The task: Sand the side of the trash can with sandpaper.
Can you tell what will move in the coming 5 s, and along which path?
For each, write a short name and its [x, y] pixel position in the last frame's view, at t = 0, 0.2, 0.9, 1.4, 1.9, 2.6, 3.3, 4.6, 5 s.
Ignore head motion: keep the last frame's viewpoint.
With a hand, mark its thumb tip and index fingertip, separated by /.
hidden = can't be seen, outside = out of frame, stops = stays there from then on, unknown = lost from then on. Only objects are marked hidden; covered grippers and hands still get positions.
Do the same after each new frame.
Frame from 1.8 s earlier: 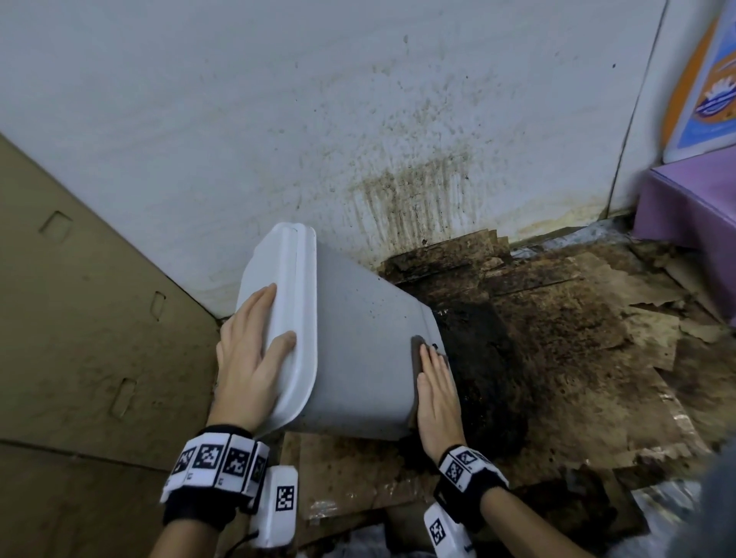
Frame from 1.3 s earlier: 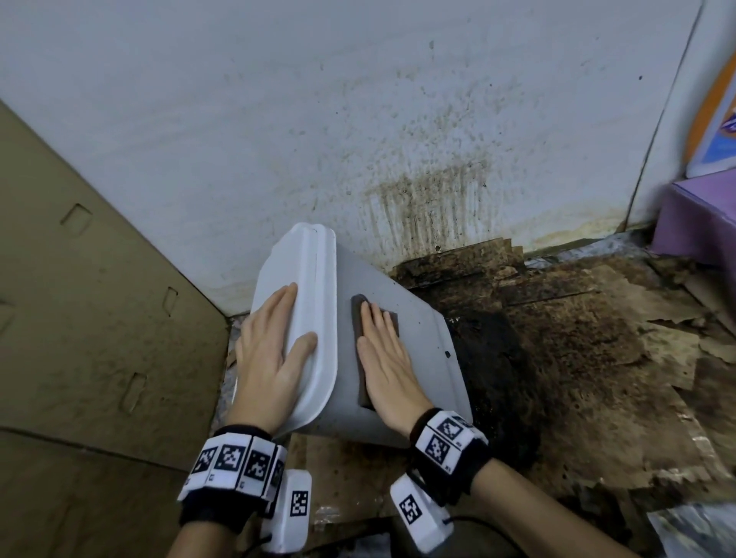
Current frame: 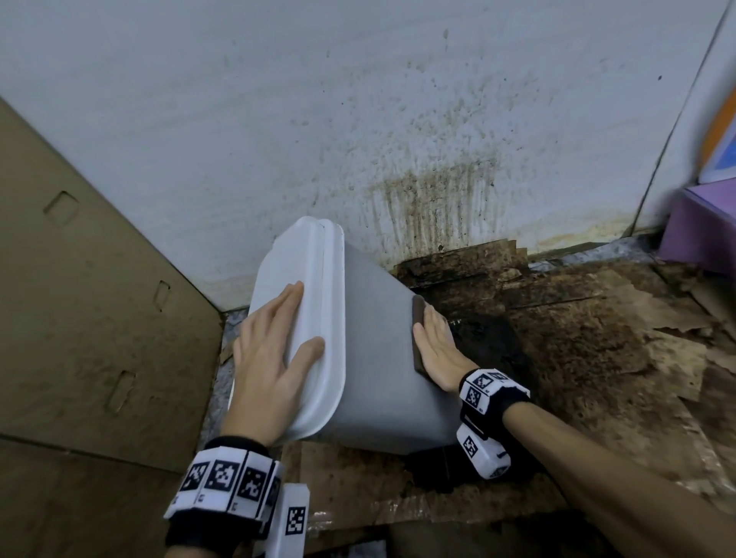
dark brown sandpaper: [419, 328] [390, 307] [382, 312] [426, 325] [377, 294] [418, 316] [359, 312] [360, 344] [416, 368]
right hand: [417, 328]/[428, 310] [388, 316]/[395, 287] [380, 319]/[382, 285] [423, 327]/[437, 312] [377, 292]/[383, 265] [416, 318]/[424, 298] [361, 317]/[365, 281] [366, 360]/[361, 314] [422, 384]/[423, 346]

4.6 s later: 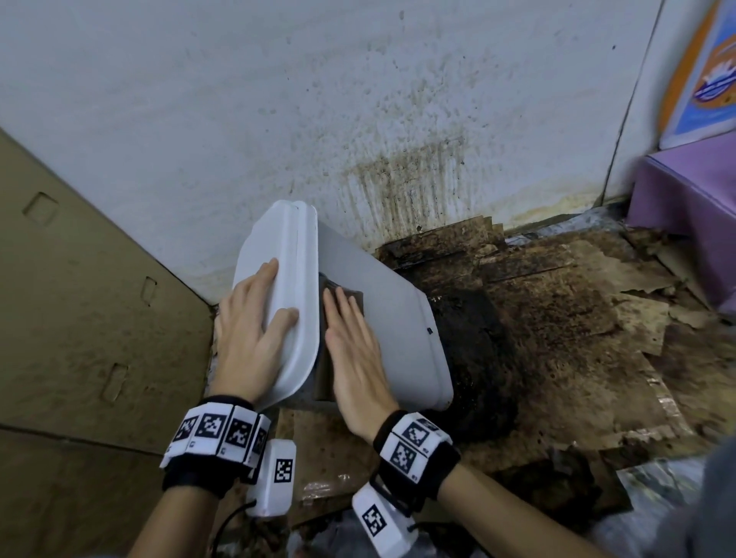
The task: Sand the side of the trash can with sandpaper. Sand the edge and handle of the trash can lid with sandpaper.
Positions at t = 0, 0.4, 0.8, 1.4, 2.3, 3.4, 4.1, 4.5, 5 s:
grey trash can with white lid: [325, 308] [330, 314] [329, 314] [331, 313] [350, 298] [391, 303] [379, 309] stops
dark brown sandpaper: [330, 316] [389, 339] [414, 342] [359, 307] [407, 253] [460, 273] [446, 248] [446, 203] [444, 198]
left hand: [289, 309]/[278, 262] [289, 309]/[278, 261] [292, 308]/[281, 260] [295, 307]/[282, 258] [365, 258]/[373, 232] [359, 289]/[338, 296] [343, 285]/[331, 276] [339, 288]/[319, 281] [331, 310]/[323, 320]
right hand: [336, 330]/[330, 289] [394, 352]/[396, 318] [414, 354]/[419, 328] [366, 305]/[357, 285] [388, 257]/[401, 221] [409, 283]/[458, 233] [402, 259]/[461, 221] [409, 209]/[449, 173] [413, 212]/[443, 172]

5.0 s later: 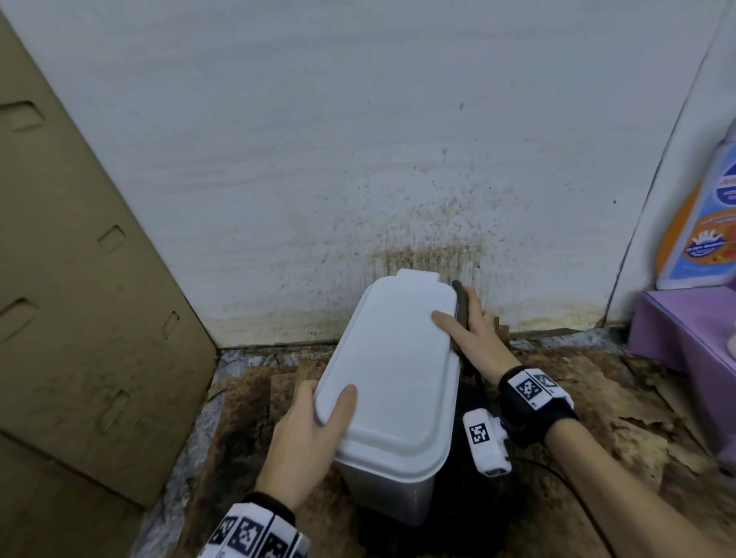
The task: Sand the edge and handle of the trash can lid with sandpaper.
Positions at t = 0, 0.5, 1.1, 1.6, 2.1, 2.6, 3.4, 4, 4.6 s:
grey trash can with white lid: [391, 389] [393, 381] [394, 393] [395, 391] [398, 390] [406, 384] [351, 378] [332, 382] [331, 378]
dark brown sandpaper: [461, 303] [486, 328] [496, 319] [487, 294] [511, 315] [534, 350] [447, 325] [402, 315] [369, 352]
left hand: [350, 384]/[338, 392] [329, 360]/[330, 345] [320, 359]/[317, 342] [348, 390]/[298, 353] [333, 361]/[315, 323] [321, 337]/[310, 316] [400, 326]/[401, 290] [338, 313]/[347, 279] [326, 310]/[338, 278]
right hand: [434, 311]/[462, 279] [453, 325]/[506, 306] [481, 318]/[505, 302] [468, 297]/[477, 276] [488, 311]/[503, 293] [521, 356]/[541, 336] [453, 329]/[444, 306] [405, 324]/[407, 294] [377, 347]/[374, 315]

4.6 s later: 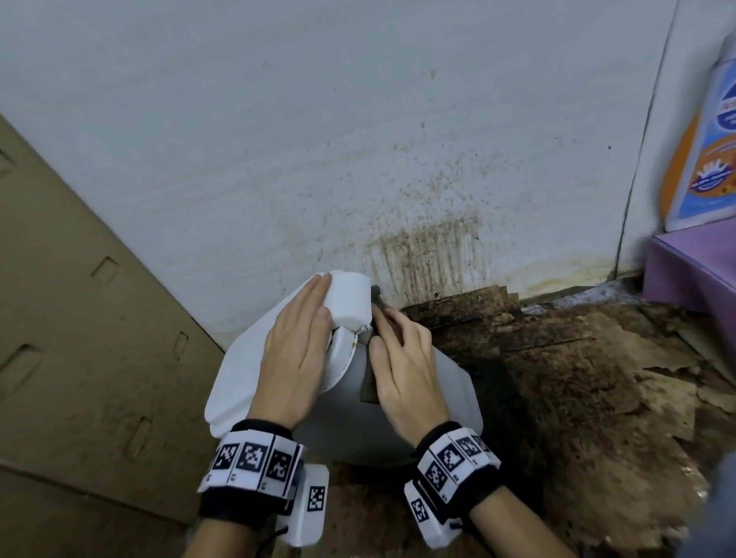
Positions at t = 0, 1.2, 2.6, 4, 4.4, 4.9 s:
dark brown sandpaper: [373, 345] [413, 353] [369, 342] [352, 339] [422, 360] [403, 356]
left hand: [320, 310]/[328, 275] [319, 309]/[327, 275] [307, 309]/[315, 277] [283, 313]/[293, 281] [285, 312]/[297, 280] [293, 314]/[305, 279]
right hand: [379, 339]/[372, 307] [422, 358]/[421, 330] [385, 343]/[382, 307] [358, 343]/[355, 306] [426, 359]/[426, 336] [409, 357]/[413, 329]

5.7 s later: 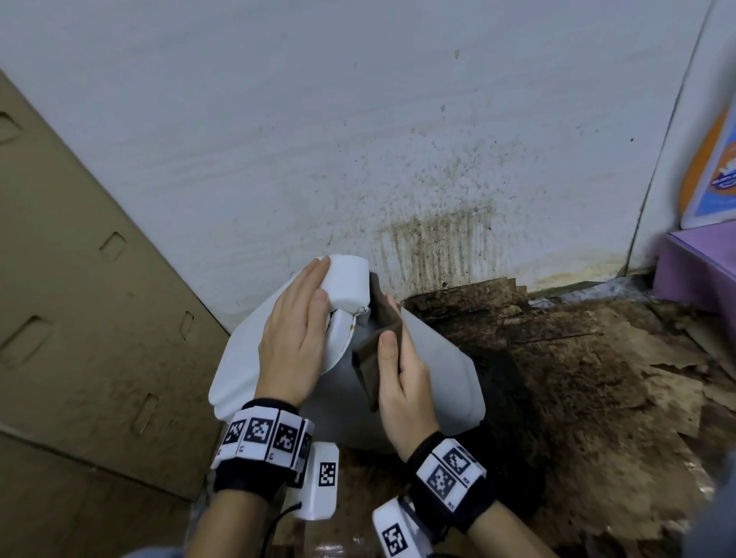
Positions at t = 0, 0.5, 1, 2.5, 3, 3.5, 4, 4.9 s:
dark brown sandpaper: [373, 336] [363, 322] [377, 328] [451, 366] [383, 325] [459, 363] [442, 356] [441, 351]
right hand: [387, 335]/[386, 298] [362, 312]/[376, 277] [376, 340]/[386, 298] [458, 367]/[457, 344] [398, 314]/[385, 281] [463, 360]/[463, 343] [442, 362]/[446, 336] [448, 356]/[442, 334]

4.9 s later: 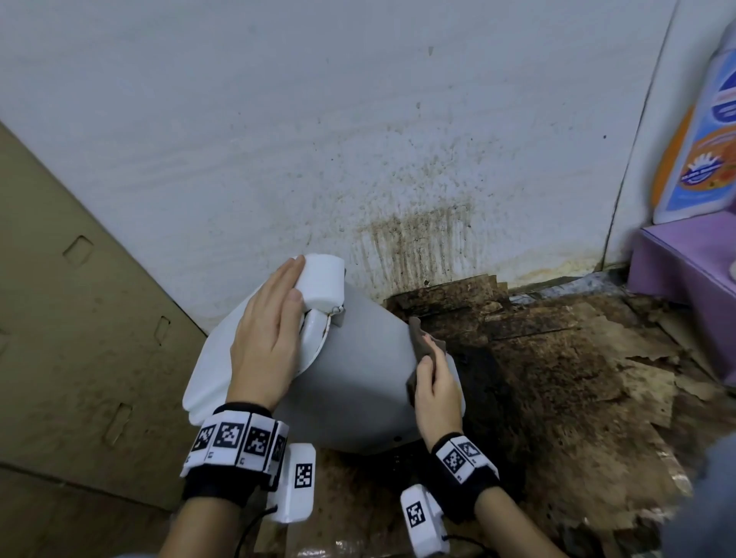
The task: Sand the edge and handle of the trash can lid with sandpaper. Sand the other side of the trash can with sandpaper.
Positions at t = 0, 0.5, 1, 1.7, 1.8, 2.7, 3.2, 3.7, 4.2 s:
grey trash can with white lid: [322, 360] [323, 365] [341, 363] [401, 366] [402, 366] [403, 368] [399, 368] stops
dark brown sandpaper: [419, 351] [396, 306] [423, 290] [518, 292] [520, 292] [529, 330] [551, 283] [458, 294] [485, 284]
left hand: [290, 293]/[301, 259] [309, 294]/[317, 258] [321, 287]/[337, 266] [312, 337]/[275, 343] [314, 336]/[282, 342] [304, 312]/[297, 309] [311, 331]/[268, 349] [327, 339]/[287, 353] [333, 341]/[295, 352]
right hand: [425, 356]/[420, 334] [410, 304]/[401, 292] [434, 275]/[426, 252] [485, 283]/[502, 271] [488, 285]/[504, 274] [507, 331]/[540, 312] [545, 289]/[553, 262] [465, 309]/[440, 285] [491, 287]/[473, 267]

